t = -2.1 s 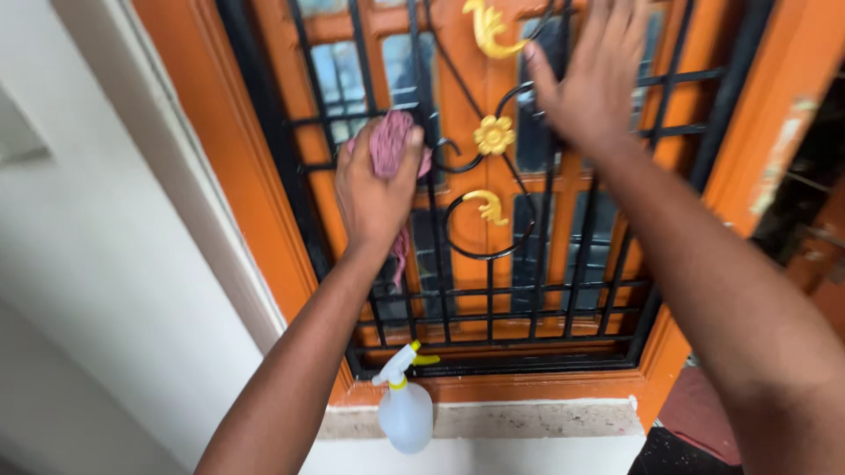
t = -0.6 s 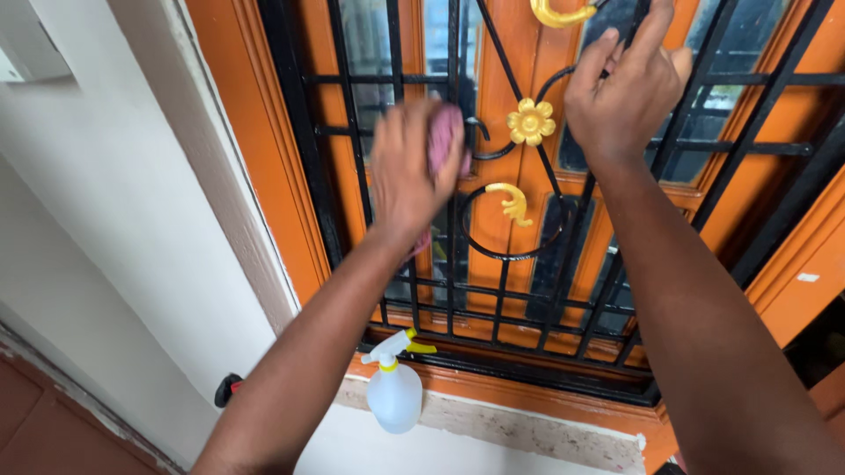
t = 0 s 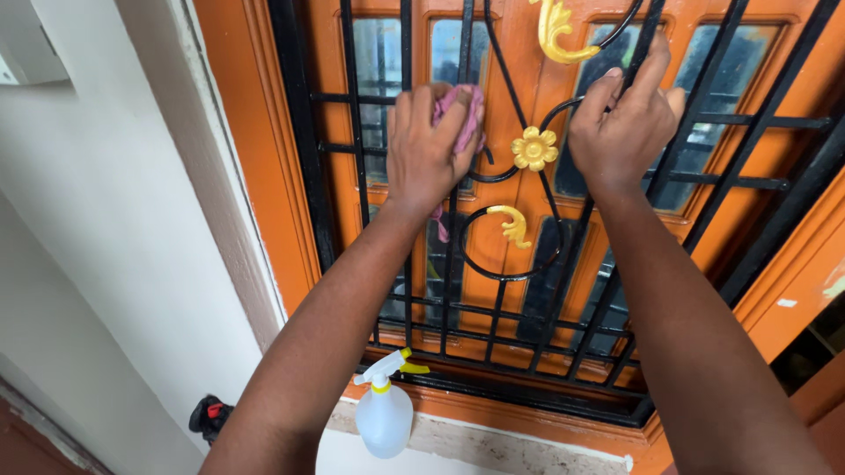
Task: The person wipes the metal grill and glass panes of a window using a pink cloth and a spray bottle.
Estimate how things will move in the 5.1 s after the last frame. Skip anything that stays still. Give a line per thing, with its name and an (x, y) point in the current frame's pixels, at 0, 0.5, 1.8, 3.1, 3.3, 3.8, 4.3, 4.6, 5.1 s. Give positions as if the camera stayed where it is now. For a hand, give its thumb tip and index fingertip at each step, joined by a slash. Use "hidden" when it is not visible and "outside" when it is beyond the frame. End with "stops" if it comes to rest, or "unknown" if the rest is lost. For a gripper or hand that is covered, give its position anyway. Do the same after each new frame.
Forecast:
pink cloth: (462, 119) (449, 191) (447, 204) (451, 153) (449, 198) (456, 83) (431, 146) (425, 171) (390, 73)
left hand: (479, 133)/(466, 89) (453, 208)/(450, 181) (453, 228)/(449, 213) (463, 181)/(466, 152) (450, 226)/(457, 201) (461, 91)/(455, 51) (439, 175)/(447, 143) (434, 210)/(435, 186) (424, 52)/(365, 47)

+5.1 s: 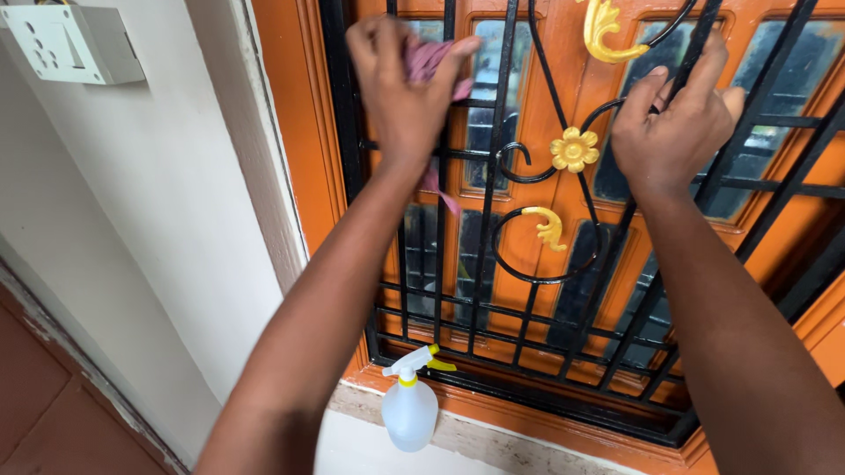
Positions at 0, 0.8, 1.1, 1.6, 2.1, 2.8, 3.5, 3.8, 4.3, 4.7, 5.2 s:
pink cloth: (433, 66) (466, 114) (460, 150) (442, 199) (459, 91) (450, 226) (401, 93) (403, 131) (400, 240) (375, 65) (382, 139)
left hand: (468, 45)/(411, 40) (466, 136)/(444, 94) (463, 168)/(444, 140) (455, 204)/(427, 168) (478, 106)/(460, 67) (453, 242)/(444, 216) (420, 106)/(400, 77) (414, 149)/(401, 127) (406, 245)/(399, 226) (383, 59)/(357, 45) (396, 155)/(373, 136)
right hand: (667, 90)/(710, 35) (674, 93)/(711, 32) (673, 93)/(711, 35) (671, 91)/(711, 30) (669, 91)/(706, 33) (670, 90)/(708, 28) (669, 93)/(693, 36) (670, 93)/(692, 34) (664, 92)/(682, 39) (667, 92)/(691, 32) (661, 94)/(683, 40)

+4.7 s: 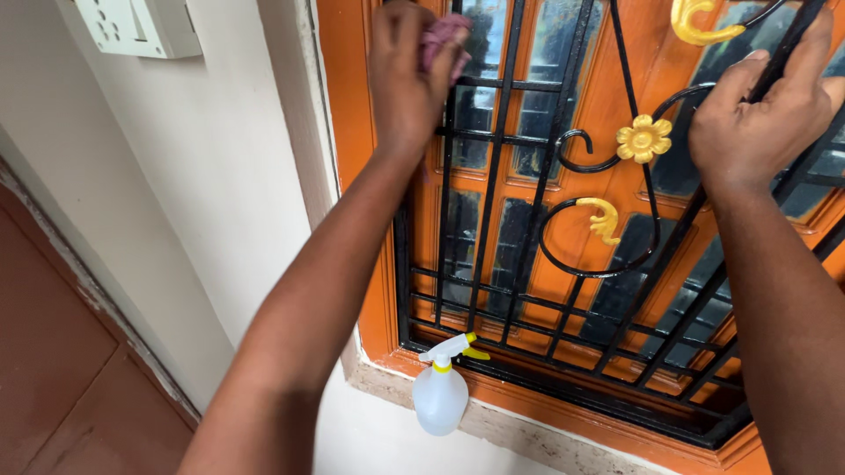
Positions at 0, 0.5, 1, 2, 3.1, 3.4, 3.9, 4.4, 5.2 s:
pink cloth: (444, 42) (440, 123) (411, 21) (424, 192) (452, 156) (459, 157) (530, 141) (517, 213) (568, 188)
left hand: (454, 36)/(426, 20) (452, 140)/(431, 119) (401, 23)/(397, 7) (420, 201)/(416, 174) (464, 174)/(449, 151) (460, 175)/(452, 134) (539, 156)/(539, 122) (517, 227)/(524, 188) (568, 214)/(581, 177)
right hand: (768, 81)/(812, 13) (759, 83)/(798, 23) (764, 82)/(756, 81) (745, 101)/(754, 84) (651, 189)/(743, 163) stops

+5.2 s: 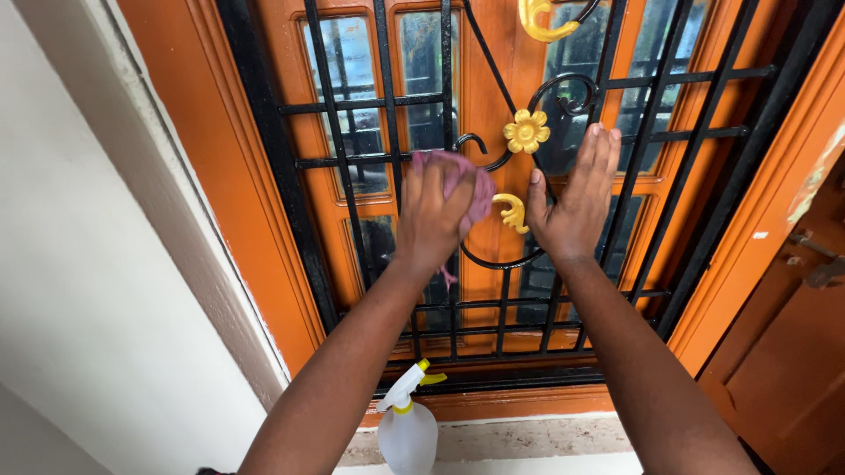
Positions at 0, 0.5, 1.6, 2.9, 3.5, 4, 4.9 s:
pink cloth: (466, 185) (509, 134) (567, 108) (680, 124) (663, 160) (682, 99) (528, 128)
left hand: (474, 208)/(474, 172) (504, 156)/(509, 111) (564, 132)/(580, 83) (661, 148)/(707, 114) (707, 204)/(722, 195) (726, 149)/(731, 141) (524, 143)/(535, 103)
right hand: (538, 167)/(597, 126) (541, 168)/(598, 127) (541, 179)/(601, 132) (535, 203)/(568, 157) (557, 187)/(608, 134) (552, 188)/(606, 134) (548, 193)/(597, 134)

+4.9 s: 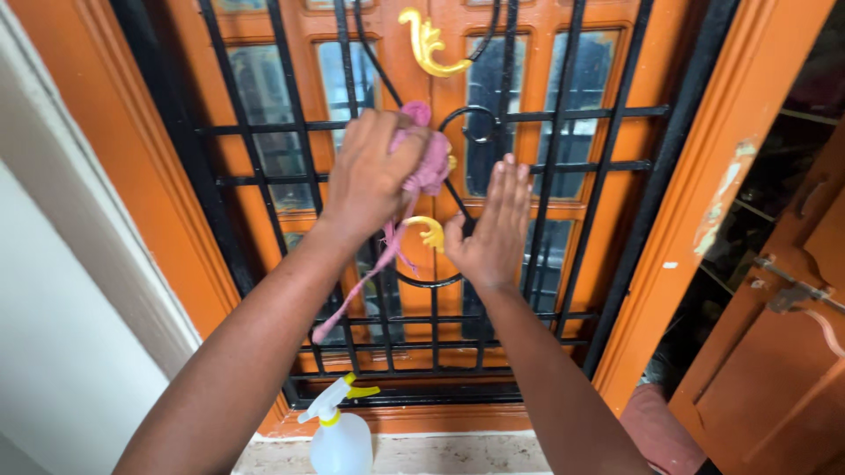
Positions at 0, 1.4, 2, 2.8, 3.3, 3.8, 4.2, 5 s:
pink cloth: (424, 156) (236, 158) (241, 156) (254, 148) (251, 154) (257, 149) (242, 144) (258, 173)
left hand: (425, 169)/(425, 133) (273, 185)/(219, 124) (256, 179)/(253, 144) (234, 169)/(224, 132) (231, 186)/(253, 152) (238, 181)/(237, 153) (233, 162)/(220, 140) (233, 180)/(237, 151)

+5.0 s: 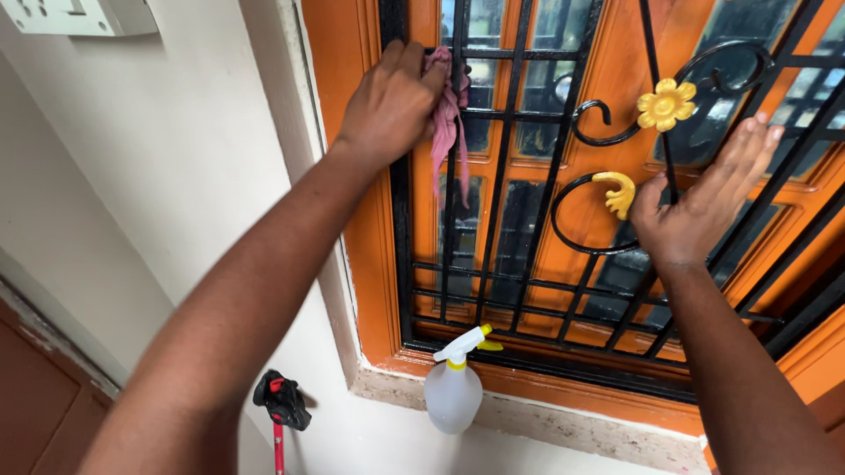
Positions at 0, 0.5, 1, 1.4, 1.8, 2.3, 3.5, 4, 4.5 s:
pink cloth: (446, 100) (445, 93) (450, 102) (453, 98) (453, 81) (460, 100) (435, 67) (451, 98) (442, 78)
left hand: (419, 105)/(431, 73) (426, 88)/(425, 69) (436, 112)/(415, 50) (447, 98)/(404, 80) (437, 64)/(416, 88) (466, 114)/(436, 43) (426, 51)/(415, 94) (434, 87)/(410, 63) (412, 59)/(408, 80)
right hand: (674, 182)/(751, 129) (680, 189)/(754, 129) (673, 187)/(749, 132) (677, 187)/(748, 129) (677, 191)/(745, 132) (665, 182)/(743, 139) (576, 159)/(621, 101) (582, 155)/(619, 101) (588, 148)/(622, 102)

